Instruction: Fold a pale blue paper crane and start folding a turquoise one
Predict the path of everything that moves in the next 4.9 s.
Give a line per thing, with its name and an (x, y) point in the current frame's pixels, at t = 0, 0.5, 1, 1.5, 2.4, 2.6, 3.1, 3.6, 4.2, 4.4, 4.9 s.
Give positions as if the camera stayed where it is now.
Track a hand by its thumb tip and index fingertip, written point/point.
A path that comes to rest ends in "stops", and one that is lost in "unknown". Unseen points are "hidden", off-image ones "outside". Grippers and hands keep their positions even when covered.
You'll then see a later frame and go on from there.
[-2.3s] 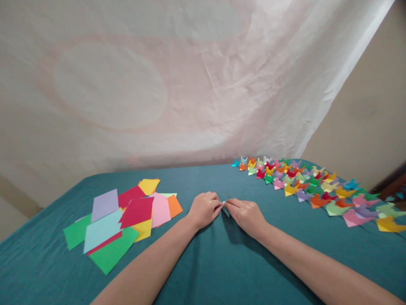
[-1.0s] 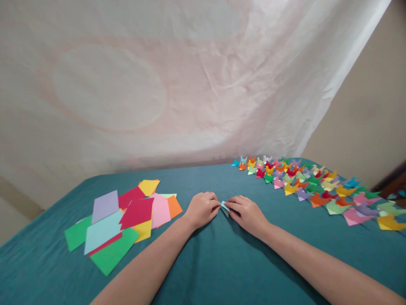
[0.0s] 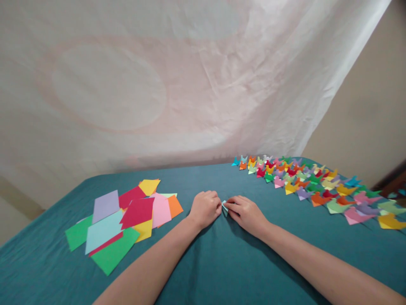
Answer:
left hand: (220, 205)/(219, 208) (217, 206)/(223, 206) (218, 206)/(222, 206) (221, 212)/(226, 209) (223, 206)/(227, 208) (223, 206)/(227, 208) (223, 208)/(227, 210) (224, 209)/(223, 212) (224, 209)/(223, 212) (225, 210)/(224, 212) (227, 209)/(227, 211)

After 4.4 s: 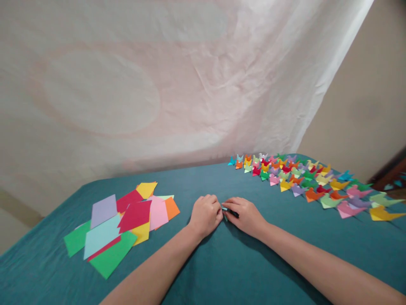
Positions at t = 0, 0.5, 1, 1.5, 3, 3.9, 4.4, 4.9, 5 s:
left hand: (220, 210)/(219, 212) (223, 209)/(223, 211) (222, 209)/(221, 211) (216, 214)/(225, 210) stops
right hand: (226, 212)/(220, 208) (228, 210)/(221, 208) (229, 211)/(223, 210) (234, 212)/(222, 209) (230, 216)/(222, 212) (238, 220)/(221, 217) (244, 224)/(223, 221) (249, 227)/(226, 223) (249, 227)/(226, 224)

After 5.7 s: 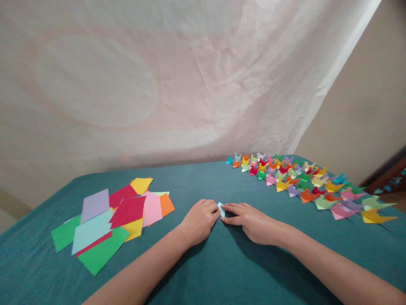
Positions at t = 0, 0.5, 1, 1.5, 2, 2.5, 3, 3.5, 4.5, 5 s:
left hand: (217, 219)/(223, 216) (219, 222)/(224, 219) (217, 225)/(226, 220) (216, 222)/(224, 215) (217, 221)/(224, 216) (216, 222)/(224, 217) (216, 226)/(226, 221) (211, 226)/(224, 219) (209, 218)/(222, 211) (211, 218)/(222, 211)
right hand: (242, 226)/(221, 222) (243, 226)/(220, 223) (245, 221)/(226, 225) (237, 213)/(224, 208) (235, 213)/(223, 208) (230, 218)/(220, 208) (230, 219)/(221, 210) (229, 221)/(218, 211) (228, 222)/(217, 213) (234, 227)/(220, 220)

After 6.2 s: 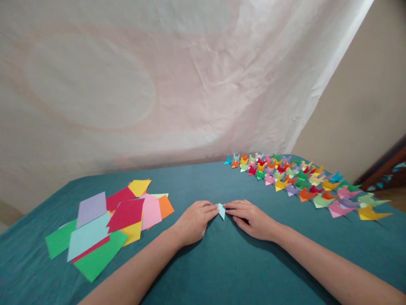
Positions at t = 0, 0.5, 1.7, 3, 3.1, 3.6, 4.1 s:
left hand: (210, 220)/(224, 212) (206, 220)/(221, 202) (210, 220)/(222, 213) (212, 219)/(223, 215) (212, 219)/(223, 216) (211, 223)/(224, 217) (209, 221)/(223, 214)
right hand: (236, 218)/(223, 215) (233, 217)/(222, 211) (228, 207)/(222, 208) (226, 210)/(218, 207) stops

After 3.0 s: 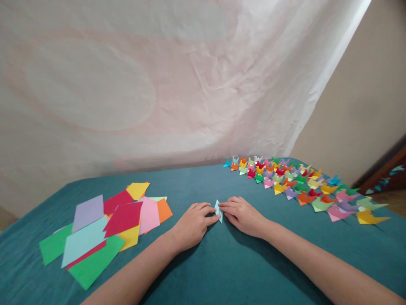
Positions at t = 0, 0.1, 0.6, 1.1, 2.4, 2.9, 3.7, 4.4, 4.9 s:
left hand: (211, 223)/(222, 219) (211, 223)/(223, 219) (210, 227)/(223, 221) (209, 225)/(222, 218) (212, 220)/(219, 211) (212, 220)/(218, 211) (213, 220)/(219, 210) (214, 221)/(221, 209) (217, 226)/(223, 210)
right hand: (226, 214)/(217, 211) (226, 214)/(216, 211) (225, 218)/(216, 212) (224, 216)/(216, 211) (228, 221)/(219, 214) (230, 221)/(218, 212) (228, 222)/(218, 215) (226, 230)/(219, 214) (225, 227)/(218, 213)

